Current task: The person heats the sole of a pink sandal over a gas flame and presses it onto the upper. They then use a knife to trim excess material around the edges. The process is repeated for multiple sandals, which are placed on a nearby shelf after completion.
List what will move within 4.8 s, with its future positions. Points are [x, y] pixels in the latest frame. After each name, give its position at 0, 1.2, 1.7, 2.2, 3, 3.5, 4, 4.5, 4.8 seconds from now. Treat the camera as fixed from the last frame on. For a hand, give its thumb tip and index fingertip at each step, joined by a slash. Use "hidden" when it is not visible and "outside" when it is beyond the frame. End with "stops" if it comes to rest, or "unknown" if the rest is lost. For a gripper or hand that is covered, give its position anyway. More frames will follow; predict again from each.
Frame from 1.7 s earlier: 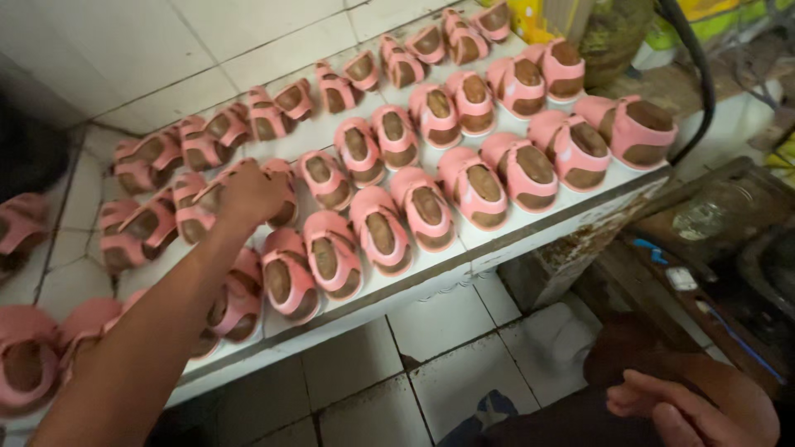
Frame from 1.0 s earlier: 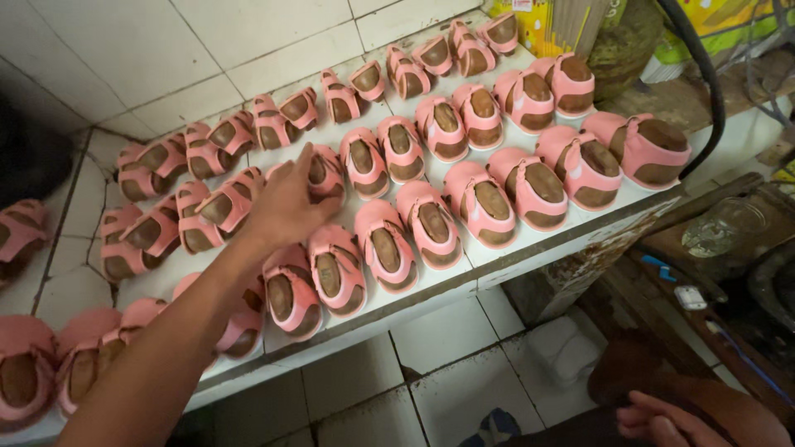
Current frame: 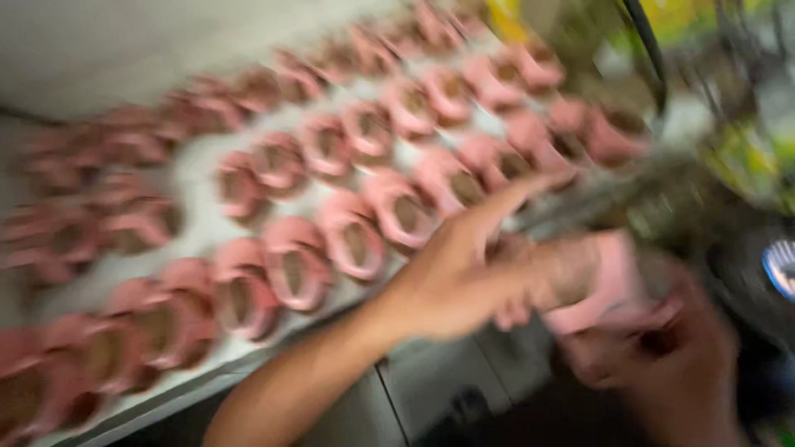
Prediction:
pink sandal upper on a brown last: [609, 296] outside outside outside outside outside outside outside outside
white sandal sole: hidden [536, 318] outside outside outside [752, 177] [766, 210] [772, 206] [780, 198]
left hand: [569, 268]/[562, 176] [540, 313]/[543, 312] outside outside outside [786, 175]/[754, 160] [785, 209]/[771, 196] [769, 225]/[762, 197] [761, 236]/[756, 195]
right hand: [574, 339]/[579, 253] outside outside outside outside outside outside outside outside

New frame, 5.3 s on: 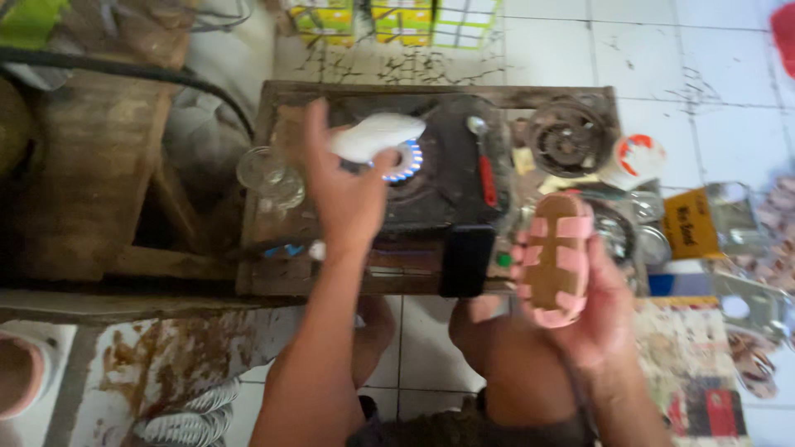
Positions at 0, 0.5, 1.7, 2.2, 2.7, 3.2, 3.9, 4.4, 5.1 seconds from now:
pink sandal upper on a brown last: [556, 261] [542, 411] outside outside outside outside outside outside outside
white sandal sole: [376, 137] [428, 365] outside outside outside outside outside outside outside
left hand: [387, 152]/[319, 102] [366, 331]/[414, 288] outside/[451, 438] outside outside outside outside outside outside
right hand: [602, 241]/[539, 226] [574, 414]/[518, 341] outside outside outside outside outside outside outside

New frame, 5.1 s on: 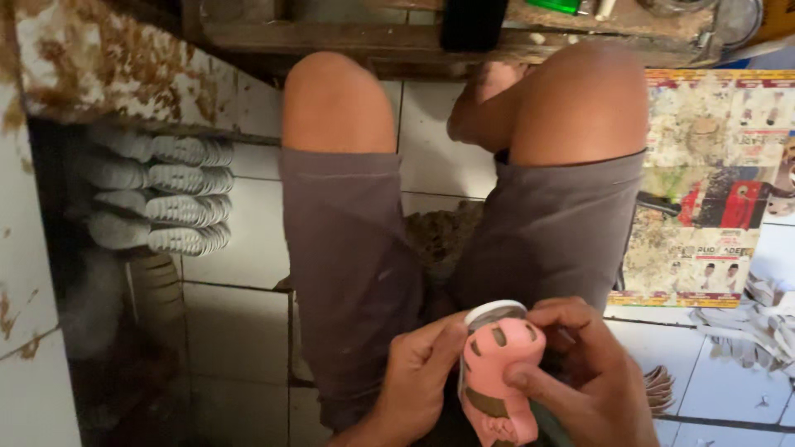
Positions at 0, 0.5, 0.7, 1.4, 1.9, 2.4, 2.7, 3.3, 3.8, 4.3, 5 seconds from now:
pink sandal upper on a brown last: [499, 379] [496, 389] [494, 394] [436, 244] [544, 54] [530, 59] [508, 109] [476, 274] [488, 280] [558, 346] [475, 256]
white sandal sole: [493, 312] [488, 330] [487, 336] [464, 240] [529, 102] [519, 105] [502, 137] [517, 246] [521, 247] [557, 265] [515, 247]
left hand: [459, 322]/[489, 322] [451, 341]/[478, 342] [455, 345]/[480, 341] [461, 249]/[475, 171] [522, 121]/[542, 4] [566, 107]/[556, 21] [528, 137]/[526, 77] [458, 250]/[481, 183] [501, 293]/[494, 215] [596, 351]/[524, 308] [455, 231]/[495, 183]
right hand: [516, 373]/[532, 317] [503, 386]/[524, 338] [502, 391]/[527, 342] [468, 312]/[437, 236] [543, 136]/[604, 71] [552, 125]/[578, 56] [549, 164]/[549, 130] [523, 296]/[534, 216] [545, 270]/[550, 215] [601, 199]/[651, 151] [601, 217]/[542, 212]

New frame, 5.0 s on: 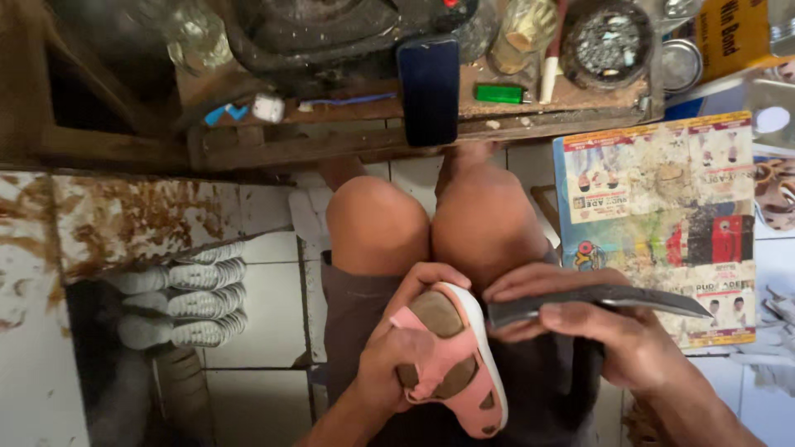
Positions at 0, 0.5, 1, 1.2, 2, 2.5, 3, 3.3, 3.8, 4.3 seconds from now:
pink sandal upper on a brown last: [447, 360] [449, 348] [454, 355] [456, 359] [456, 352] [480, 394] [482, 373] [473, 365] [465, 356] [466, 367]
white sandal sole: [482, 348] [482, 336] [487, 338] [490, 348] [486, 328] [499, 367] [500, 353] [499, 349] [501, 332] [503, 336]
black cobbler's hammer: [594, 308] [614, 341] [621, 397] [621, 397] outside [627, 348] [602, 303] [629, 342] [574, 432] outside
left hand: [424, 343]/[460, 283] [439, 348]/[467, 294] [439, 343]/[468, 291] [438, 339]/[461, 290] [396, 311]/[421, 272] outside/[506, 387] [494, 409]/[490, 361] [484, 386]/[491, 331] [465, 350]/[472, 322] [451, 326]/[469, 312]
right hand: [556, 309]/[509, 299] [542, 363]/[518, 332] [552, 414]/[522, 378] [558, 425]/[531, 389] [584, 446]/[564, 383] [606, 371]/[542, 357] [559, 351]/[511, 340] [579, 382]/[539, 352] [569, 442]/[548, 401] outside/[539, 408]

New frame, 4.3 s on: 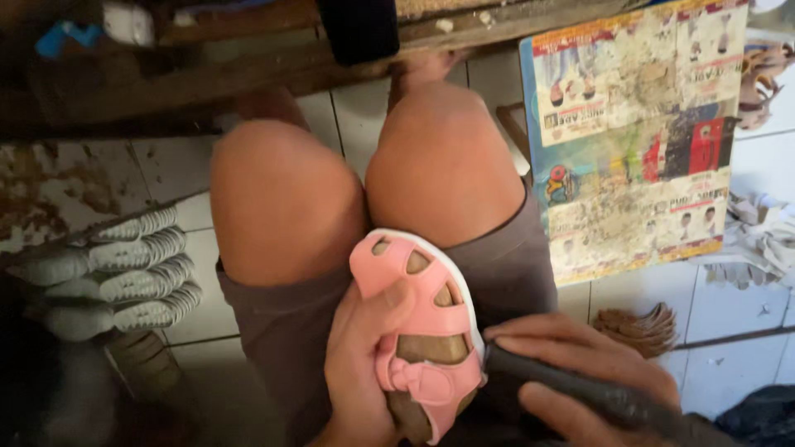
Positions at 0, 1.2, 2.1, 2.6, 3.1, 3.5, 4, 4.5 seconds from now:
pink sandal upper on a brown last: [420, 335] [416, 322] [438, 324] [454, 330] [387, 318] [352, 254] [343, 228] [347, 264]
white sandal sole: [462, 292] [444, 264] [450, 285] [456, 295] [324, 250] [388, 215] [384, 189] [391, 231]
black cobbler's hammer: [596, 397] [608, 320] [626, 301] [630, 295] [636, 284] [566, 324] [586, 325] [591, 340]
left hand: [396, 290]/[421, 266] [424, 308]/[422, 257] [464, 359]/[457, 288] [483, 361]/[464, 282] [345, 406]/[259, 235] [346, 233]/[290, 171] [361, 206]/[341, 169] [380, 279]/[300, 215]
right hand: [535, 399]/[510, 354] [541, 315]/[505, 284] [556, 339]/[504, 307] [570, 330]/[520, 305] [630, 272]/[544, 244] [539, 320]/[483, 259] [519, 319]/[480, 292] [524, 350]/[493, 302]

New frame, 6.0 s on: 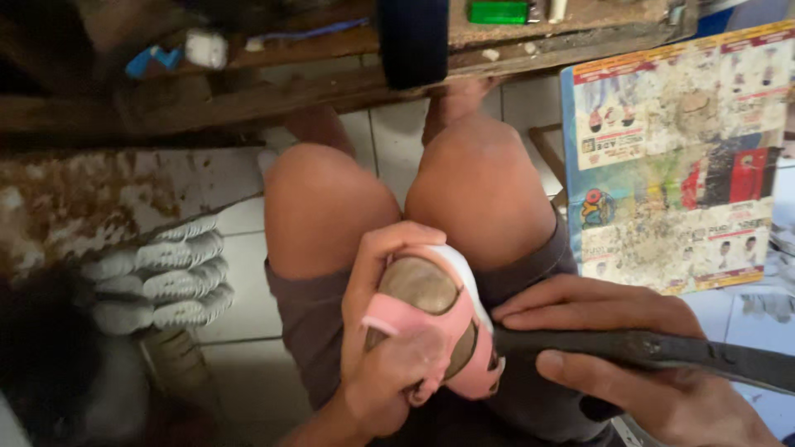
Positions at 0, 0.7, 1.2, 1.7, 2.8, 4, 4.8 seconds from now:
pink sandal upper on a brown last: [431, 323] [435, 325] [441, 323] [506, 358] [547, 396] [659, 157] [643, 243]
white sandal sole: [470, 286] [467, 272] [478, 286] [487, 296] [548, 344] [629, 231] [592, 283]
black cobbler's hammer: [640, 350] [639, 349] [628, 337] [651, 215] [716, 297] [716, 297] hidden
left hand: [435, 336]/[431, 242] [462, 333]/[452, 244] [474, 340]/[471, 268] outside/[501, 258] outside/[576, 351] [682, 272]/[707, 156] [706, 427]/[725, 158]
right hand: [548, 369]/[523, 329] [543, 355]/[513, 313] [552, 349]/[522, 305] [612, 212]/[619, 185] outside/[539, 291] [655, 212]/[668, 73] [651, 278]/[568, 226]

